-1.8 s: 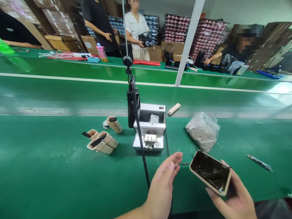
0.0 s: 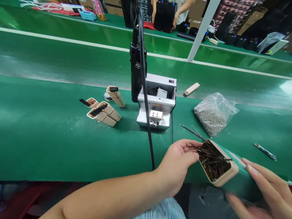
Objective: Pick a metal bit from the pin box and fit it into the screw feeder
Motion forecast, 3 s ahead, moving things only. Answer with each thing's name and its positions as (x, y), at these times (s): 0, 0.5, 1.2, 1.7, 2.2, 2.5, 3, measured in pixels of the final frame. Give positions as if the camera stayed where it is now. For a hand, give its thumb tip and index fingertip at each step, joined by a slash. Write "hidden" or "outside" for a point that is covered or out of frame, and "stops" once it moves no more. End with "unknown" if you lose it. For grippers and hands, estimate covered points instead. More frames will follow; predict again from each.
green tin box with beige rim: (228, 169) (231, 170) (235, 173) (232, 177) (229, 180) (221, 176) (218, 173)
left hand: (203, 157)/(201, 147) (197, 143)/(193, 147) (195, 152)/(199, 154) (197, 153)/(212, 159) (204, 164)/(198, 173) (182, 165)/(190, 171) (181, 163)/(181, 169)
right hand: (230, 178)/(247, 167) (228, 177)/(257, 167) (232, 178)/(264, 169) (217, 190)/(253, 175) (231, 183)/(258, 172) (225, 182)/(244, 171) (218, 180)/(240, 166)

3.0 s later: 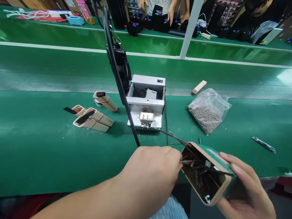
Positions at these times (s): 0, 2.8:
green tin box with beige rim: (211, 173) (198, 185)
left hand: (173, 165)/(174, 172) (169, 176)/(170, 177)
right hand: (213, 180)/(232, 165) (211, 185)/(213, 169)

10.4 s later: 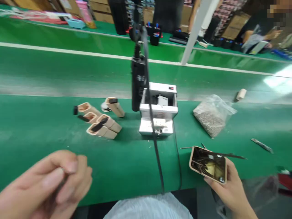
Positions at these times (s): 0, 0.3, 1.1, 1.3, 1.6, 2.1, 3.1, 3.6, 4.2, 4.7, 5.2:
green tin box with beige rim: (208, 165) (209, 170) (203, 168) (206, 168) (212, 174) hidden (211, 168) (207, 172) (201, 169) (204, 173) (205, 169)
right hand: (212, 176)/(218, 161) (210, 179)/(217, 160) (210, 174)/(213, 153) (211, 174)/(214, 154) (215, 178)/(216, 157) unknown

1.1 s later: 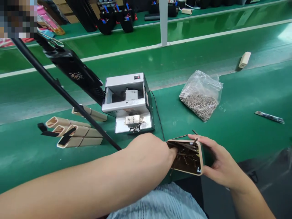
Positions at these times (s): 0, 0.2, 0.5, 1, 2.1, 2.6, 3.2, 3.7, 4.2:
green tin box with beige rim: (187, 156) (190, 156) (196, 162) hidden (194, 156) (191, 160) (180, 160) (186, 163) (187, 158)
left hand: (157, 166)/(170, 161) (157, 166)/(166, 170) (154, 172)/(167, 170) (162, 173)/(165, 179) (173, 178)/(177, 178) (167, 175)/(165, 183) (157, 186)/(157, 187) (153, 187)/(170, 182) (161, 177)/(189, 177)

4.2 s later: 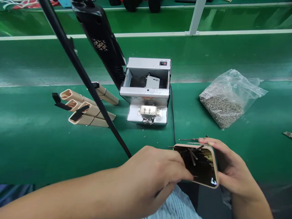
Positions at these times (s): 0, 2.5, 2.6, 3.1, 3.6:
green tin box with beige rim: (198, 164) (221, 159) stops
left hand: (173, 180)/(208, 191) (210, 167)/(213, 164) (211, 166)/(212, 160) (213, 182)/(222, 195) (213, 185)/(217, 192)
right hand: (207, 168)/(208, 144) (237, 159)/(229, 166) (235, 160)/(232, 168) (253, 153)/(245, 142) (252, 150)/(248, 153)

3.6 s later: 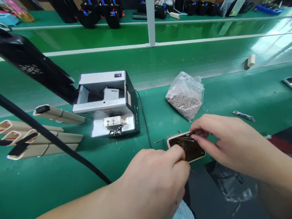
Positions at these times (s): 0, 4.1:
left hand: (176, 174)/(183, 179) (162, 174)/(170, 173)
right hand: (197, 134)/(196, 137) (195, 145)/(198, 154)

